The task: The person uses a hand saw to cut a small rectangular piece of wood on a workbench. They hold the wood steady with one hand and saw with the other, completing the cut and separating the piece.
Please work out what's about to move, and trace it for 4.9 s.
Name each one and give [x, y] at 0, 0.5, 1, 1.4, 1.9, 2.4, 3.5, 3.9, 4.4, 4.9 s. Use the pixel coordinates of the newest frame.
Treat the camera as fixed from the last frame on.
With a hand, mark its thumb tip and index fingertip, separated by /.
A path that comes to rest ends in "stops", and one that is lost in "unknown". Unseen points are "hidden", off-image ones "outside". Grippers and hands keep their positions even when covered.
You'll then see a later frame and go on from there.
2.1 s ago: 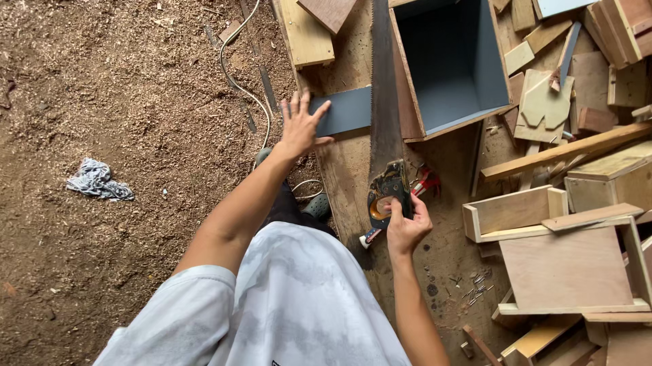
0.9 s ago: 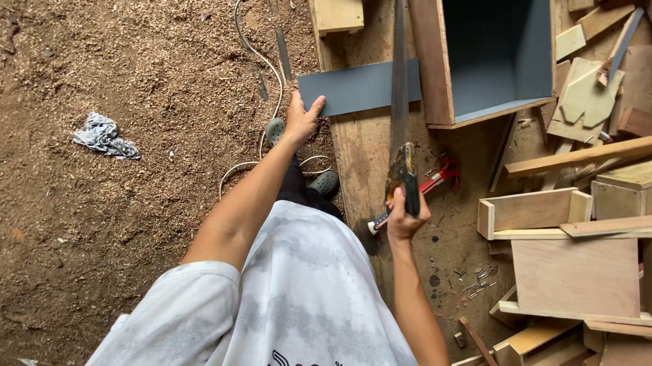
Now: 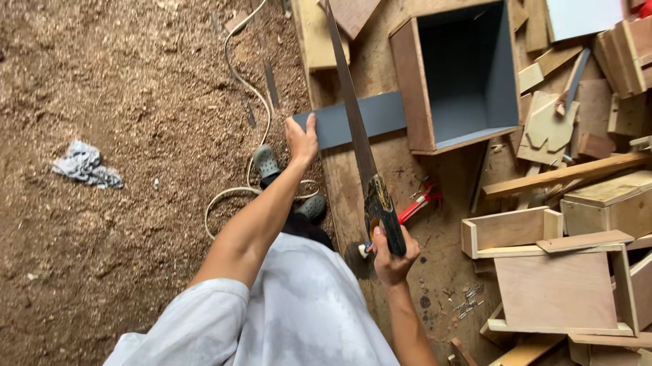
hand saw: [357, 127] [356, 131] [335, 145] [331, 147] [325, 141] [323, 142] [322, 154] [324, 150] [324, 147] [361, 117]
small plywood strip with one grey face: [349, 119] [361, 113] [362, 108] [362, 108] [362, 107] [361, 109] [347, 103] [358, 115] [361, 113] [365, 105]
left hand: [312, 112]/[297, 118] [317, 108]/[288, 95] [280, 113]/[291, 111] [292, 117]/[299, 118] [304, 114]/[306, 111] [313, 120]/[310, 104] [285, 111]/[292, 115] [292, 106]/[296, 109] [301, 110]/[303, 111] [344, 147]/[347, 133]
right hand: [380, 226]/[379, 231] [378, 233]/[375, 238] [366, 235]/[367, 237] [362, 233]/[364, 232] [345, 223]/[346, 228] [342, 223]/[344, 224] [355, 247]/[355, 249] [354, 243]/[355, 248] [352, 238]/[354, 245] [348, 184]/[352, 187]

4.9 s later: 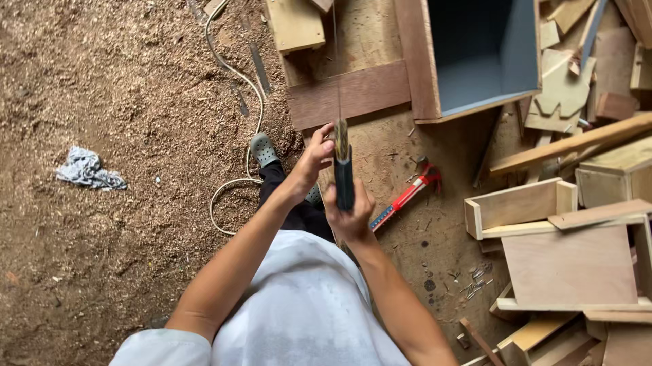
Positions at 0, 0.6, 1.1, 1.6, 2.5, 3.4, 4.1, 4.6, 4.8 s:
hand saw: [340, 112] [381, 0] outside outside [374, 13] [304, 73] [254, 32] outside outside
small plywood strip with one grey face: [349, 95] [338, 96] [350, 93] [345, 95] [340, 90] [343, 92] [324, 80] stops
large wooden box with grey interior: [473, 56] [473, 56] [471, 33] [460, 47] stops
small pale wooden channel piece: [295, 24] [295, 24] [295, 24] [295, 24] [295, 24] [295, 24] [295, 24] [295, 24] [338, 40]
plywood panel with one light blue face: [322, 4] [322, 4] [322, 4] [322, 4] [322, 4] [322, 4] [322, 4] [322, 4] outside
left hand: [327, 144]/[333, 124] [311, 100]/[289, 80] [309, 105]/[292, 96] [310, 103]/[291, 93] [311, 106]/[292, 102] [291, 102]/[293, 106] [270, 121]/[276, 113] [245, 80]/[249, 77] [247, 84]/[250, 82]
right hand: [332, 185]/[337, 187] [354, 71]/[366, 60] [421, 75]/[437, 65] [410, 84]/[420, 80] [354, 92]/[355, 98] [329, 163]/[334, 165] [289, 111]/[282, 117] [291, 30]/[321, 16] [372, 64]/[356, 62]

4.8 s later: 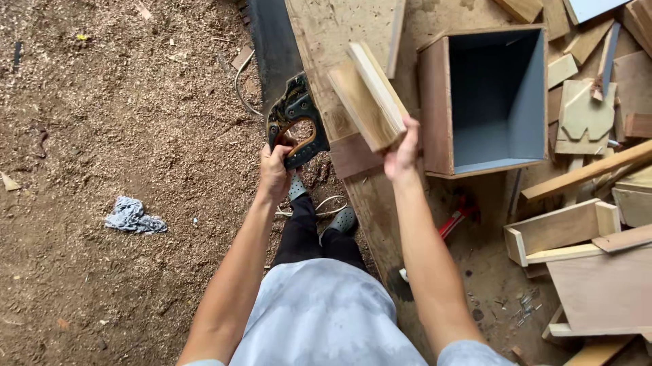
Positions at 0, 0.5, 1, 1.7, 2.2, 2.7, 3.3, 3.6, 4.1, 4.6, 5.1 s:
hand saw: [281, 71] [322, 93] [378, 124] [349, 177] stops
small pale wooden channel piece: [369, 97] [400, 139] stops
plywood panel with one light blue face: [396, 36] [419, 80] stops
left hand: [287, 147]/[290, 145] [326, 166]/[328, 163] [350, 182]/[359, 181] [319, 149]/[326, 149] [327, 142]/[327, 141] stops
right hand: [405, 117]/[385, 112] [409, 184]/[413, 171] [395, 191]/[394, 178] [388, 253]/[394, 256] [379, 246]/[385, 250] [377, 247]/[381, 248] [375, 246]/[377, 246] [379, 246]/[382, 248] [374, 239]/[377, 245] stops

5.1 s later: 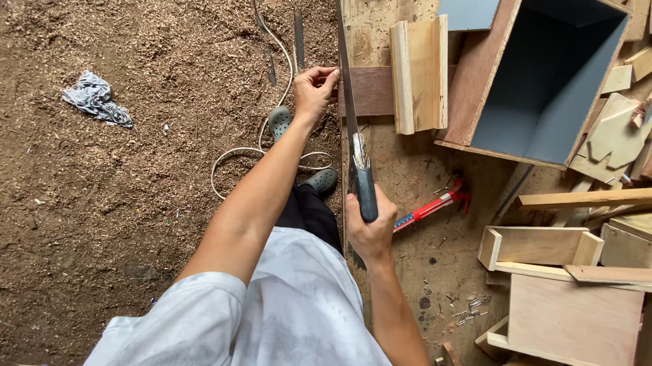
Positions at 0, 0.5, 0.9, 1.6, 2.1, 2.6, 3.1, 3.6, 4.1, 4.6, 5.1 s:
hand saw: [350, 107] [350, 101] [347, 101] [346, 99] [350, 109] [350, 106] [348, 121] [347, 123] [342, 125] [341, 124] [338, 121]
left hand: [335, 70]/[337, 69] [335, 73]/[337, 71] [335, 72]/[337, 69] [334, 73]/[334, 71] [335, 72]/[335, 70] [331, 74]/[331, 71] [333, 75]/[334, 73] [331, 73]/[331, 71] [331, 77]/[331, 73] stops
right hand: [349, 189]/[350, 196] [351, 190]/[353, 196] [350, 190]/[351, 196] [353, 194]/[353, 200] [350, 197]/[350, 199] [354, 200]/[355, 208] [351, 212]/[351, 214] [348, 221]/[349, 226] [349, 221]/[350, 219] [346, 225]/[347, 229] [343, 222]/[345, 230]

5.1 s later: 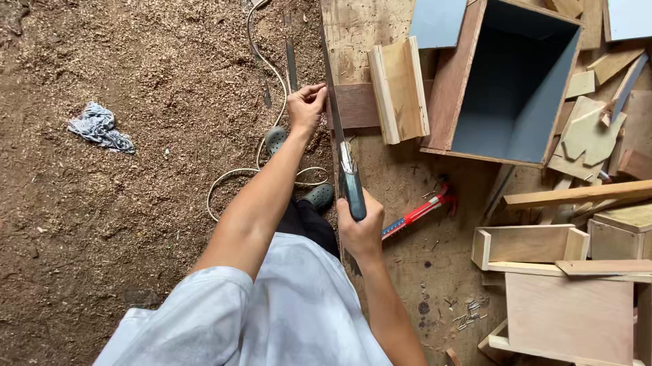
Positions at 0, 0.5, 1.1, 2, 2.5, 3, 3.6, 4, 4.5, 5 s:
hand saw: [335, 114] [337, 129] [336, 108] [341, 124] [332, 94] [338, 107] [341, 115] [342, 120] [344, 125] [339, 132]
left hand: [324, 91]/[324, 86] [323, 90]/[323, 88] [324, 89]/[324, 86] [325, 89]/[325, 87] [323, 92]/[324, 90] [325, 92]/[324, 89] [332, 121]/[328, 93] [332, 135]/[329, 97] [334, 146]/[330, 126] [330, 124]/[326, 117]
right hand: [344, 206]/[347, 213] [346, 210]/[347, 206] [347, 202]/[349, 202] [347, 211]/[349, 210] [340, 182]/[341, 188] [343, 191]/[345, 204] [352, 199]/[353, 208] [347, 205]/[348, 210] [348, 208]/[349, 213] [348, 223]/[350, 227]

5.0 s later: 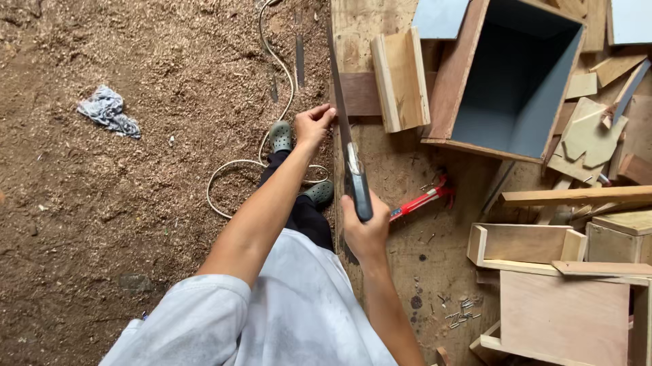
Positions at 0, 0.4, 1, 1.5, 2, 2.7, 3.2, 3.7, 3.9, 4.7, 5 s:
hand saw: [342, 114] [340, 113] [341, 129] [343, 120] [335, 110] [335, 73] [333, 78] [334, 87] [337, 91] [342, 89] [339, 96]
small plywood strip with one grey face: [361, 95] [361, 105] [360, 101] [362, 104] [360, 107] [366, 107] [363, 100] [366, 104] [366, 106] [369, 101] [365, 106]
left hand: [333, 114]/[329, 109] [333, 119]/[330, 114] [335, 119]/[333, 114] [335, 120]/[333, 115] [335, 118]/[331, 114] [334, 122]/[330, 117] [335, 122]/[332, 117] [336, 119]/[331, 105] [337, 116]/[334, 95] stops
right hand: [346, 204]/[348, 208] [343, 191]/[342, 200] [348, 214]/[348, 216] [349, 202]/[349, 207] [341, 185]/[344, 196] [337, 124]/[340, 138] [339, 140]/[343, 151] [338, 144]/[344, 155] [340, 150]/[345, 160] [347, 153]/[350, 162] [347, 156]/[350, 165]

